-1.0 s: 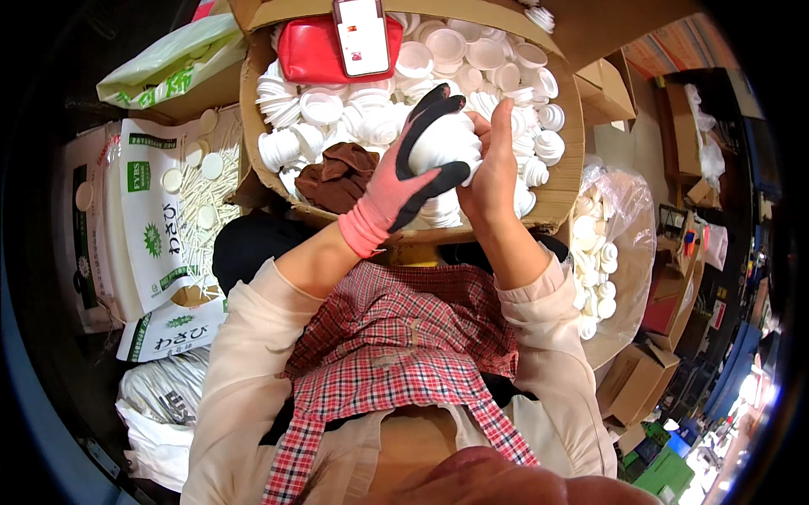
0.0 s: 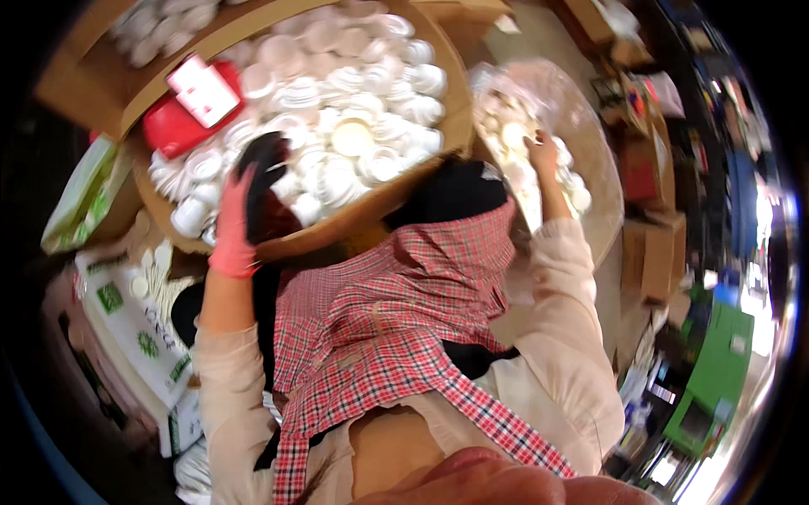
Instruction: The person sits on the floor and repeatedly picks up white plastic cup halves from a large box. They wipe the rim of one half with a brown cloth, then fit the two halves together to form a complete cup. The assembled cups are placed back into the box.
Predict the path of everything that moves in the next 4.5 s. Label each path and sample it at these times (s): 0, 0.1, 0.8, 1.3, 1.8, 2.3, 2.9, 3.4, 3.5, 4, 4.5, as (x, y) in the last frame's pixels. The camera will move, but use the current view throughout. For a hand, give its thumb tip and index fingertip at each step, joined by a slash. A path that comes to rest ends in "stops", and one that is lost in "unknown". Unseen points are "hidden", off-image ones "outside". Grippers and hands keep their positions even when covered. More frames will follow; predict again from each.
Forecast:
left hand: (277, 166)/(283, 141) (302, 169)/(303, 155) (367, 217)/(374, 198) (374, 218)/(377, 194) (381, 243)/(384, 222) (378, 262)/(384, 247) (316, 174)/(317, 165) (344, 212)/(340, 195) (340, 211)/(335, 193) (268, 172)/(263, 161) (305, 173)/(302, 168)
right hand: (526, 141)/(539, 135) (497, 110)/(500, 100) (279, 86)/(235, 72) (273, 89)/(226, 77) (369, 121)/(356, 92) (405, 179)/(385, 156) (398, 140)/(392, 133) (413, 139)/(399, 116) (416, 137)/(403, 114) (418, 124)/(414, 115) (404, 124)/(403, 117)

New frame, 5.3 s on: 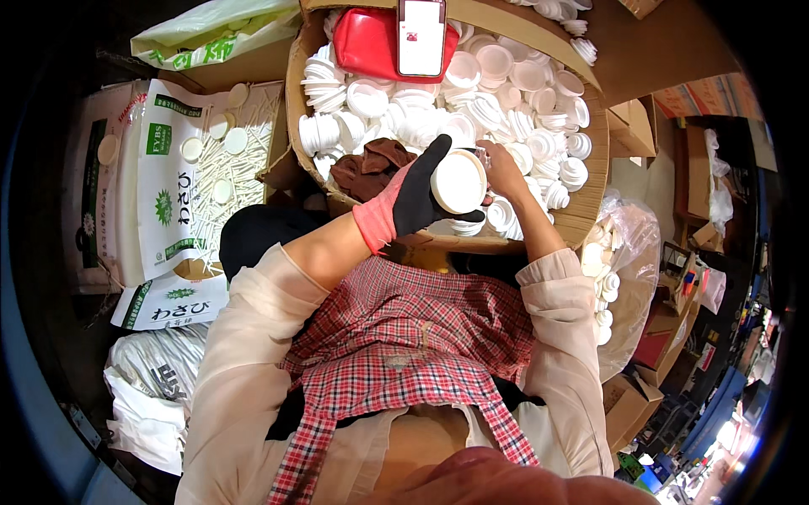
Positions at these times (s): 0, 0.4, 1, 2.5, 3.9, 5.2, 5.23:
cream-rimmed round plastic cup half: (459, 182) (446, 155) (450, 137) (451, 156) (452, 140) (456, 141) (457, 144)
white stepped plastic cup half: hidden (511, 142) (539, 144) (537, 152) (478, 154) (464, 137) (466, 140)
left hand: (439, 139)/(479, 156) (415, 107)/(472, 124) (414, 88)/(488, 105) (466, 157)/(474, 126) (470, 172)/(473, 111) (478, 167)/(480, 126) (478, 164)/(482, 126)
right hand: (469, 167)/(479, 141) (514, 153)/(511, 117) (563, 170)/(550, 116) (535, 193)/(550, 122) (475, 188)/(494, 140) (547, 119)/(481, 117) (555, 122)/(483, 118)

